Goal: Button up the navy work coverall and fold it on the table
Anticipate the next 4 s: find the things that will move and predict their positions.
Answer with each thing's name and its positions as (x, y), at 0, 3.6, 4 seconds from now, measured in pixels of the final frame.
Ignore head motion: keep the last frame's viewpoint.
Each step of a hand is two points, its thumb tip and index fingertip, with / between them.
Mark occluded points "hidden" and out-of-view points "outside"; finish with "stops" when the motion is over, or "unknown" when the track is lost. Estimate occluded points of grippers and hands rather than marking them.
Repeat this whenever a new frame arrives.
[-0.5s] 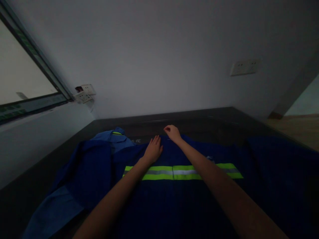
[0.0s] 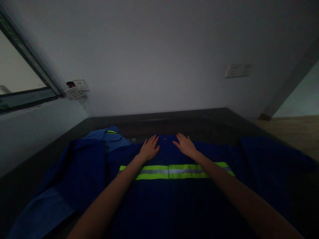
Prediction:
navy work coverall with reflective stripe: (168, 195) (162, 214) (167, 201)
left hand: (159, 146)/(159, 138) (152, 132)/(151, 135) (152, 136)/(156, 139)
right hand: (173, 141)/(177, 135) (147, 184)/(151, 133) (182, 154)/(180, 140)

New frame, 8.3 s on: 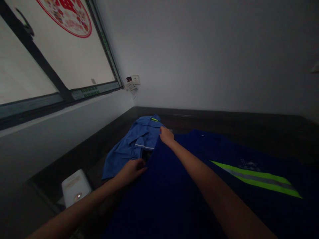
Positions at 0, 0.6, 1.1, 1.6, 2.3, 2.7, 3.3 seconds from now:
navy work coverall with reflective stripe: (204, 187) (202, 183) (202, 190) (210, 213) (227, 234) stops
left hand: (147, 169)/(146, 168) (144, 169)/(150, 164) (144, 172)/(155, 165) (168, 144)/(167, 138) (167, 145)/(163, 136) (167, 145)/(163, 136) (168, 146)/(169, 138)
right hand: (161, 134)/(159, 131) (159, 134)/(158, 132) (160, 135)/(160, 131) (245, 219)/(230, 200) outside outside outside/(259, 211)

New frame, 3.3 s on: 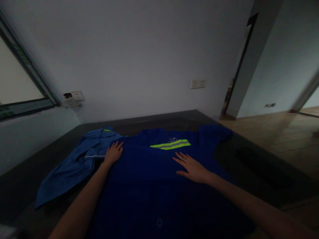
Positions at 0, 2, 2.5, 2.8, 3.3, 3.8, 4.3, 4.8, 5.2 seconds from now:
left hand: (122, 148)/(122, 143) (181, 154)/(180, 146) (180, 154)/(180, 146) (180, 153)/(180, 144) (170, 141)/(172, 139) (147, 141)/(147, 139) (165, 147)/(161, 137) (157, 136)/(155, 137) (149, 147)/(142, 139)
right hand: (177, 173)/(173, 158) (239, 116)/(238, 116) unknown

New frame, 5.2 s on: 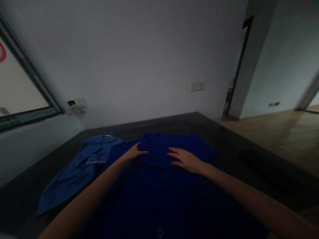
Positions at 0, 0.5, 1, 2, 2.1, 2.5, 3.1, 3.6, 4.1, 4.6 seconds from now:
left hand: (149, 151)/(142, 143) (144, 157)/(142, 147) (147, 158)/(147, 152) (134, 161)/(134, 155) (134, 161)/(134, 155) (131, 162)/(132, 157) (206, 168)/(211, 161) (215, 164)/(218, 164) (145, 152)/(147, 149) (135, 156)/(130, 156)
right hand: (173, 163)/(168, 154) (207, 140)/(206, 137) (218, 152)/(215, 150) (215, 159)/(213, 155) (215, 159)/(213, 155) (220, 163)/(213, 161) (196, 135)/(196, 135) (190, 135)/(193, 133) (200, 129)/(201, 129) (196, 148)/(196, 144)

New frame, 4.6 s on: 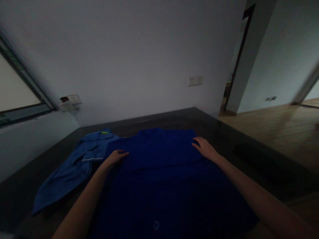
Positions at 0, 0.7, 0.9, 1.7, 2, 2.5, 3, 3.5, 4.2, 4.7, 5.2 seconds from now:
navy work coverall with reflective stripe: (156, 177) (156, 177) (157, 178) (156, 176) (156, 178) (157, 177) (157, 178) (154, 178) (150, 173) (152, 158) (155, 153)
left hand: (131, 153)/(127, 153) (124, 151)/(125, 147) (123, 153)/(125, 150) (122, 152)/(123, 149) (122, 153)/(123, 151) (115, 152)/(114, 149) (122, 153)/(122, 147) (111, 147)/(107, 148) (116, 139)/(116, 140) (119, 134)/(119, 135) (116, 133)/(114, 134)
right hand: (193, 144)/(193, 140) (191, 147)/(191, 140) (190, 151)/(190, 142) (183, 137)/(186, 133) (182, 137)/(186, 133) (199, 125)/(197, 123) (188, 143)/(189, 138) (191, 134)/(194, 137) (191, 132)/(192, 132) (186, 123)/(187, 122) (181, 122)/(181, 122)

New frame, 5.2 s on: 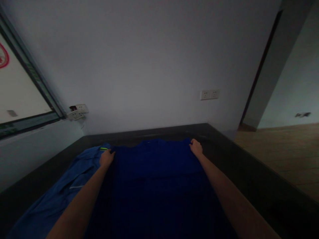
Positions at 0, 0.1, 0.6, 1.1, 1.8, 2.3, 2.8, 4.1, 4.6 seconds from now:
navy work coverall with reflective stripe: (156, 187) (155, 186) (154, 196) (153, 205) (153, 205) (153, 205) (153, 205) (154, 210) (152, 222)
left hand: (115, 151)/(113, 151) (115, 152)/(113, 152) (116, 151)/(116, 145) (129, 173)/(131, 164) (130, 172)/(132, 163) (123, 174)/(126, 167) (64, 224)/(67, 223) outside outside
right hand: (191, 145)/(191, 144) (191, 146)/(191, 145) (193, 164)/(194, 156) (195, 175)/(193, 166) (200, 179)/(198, 169) (202, 181)/(200, 171) (140, 182)/(137, 181) (110, 169)/(117, 162) unknown

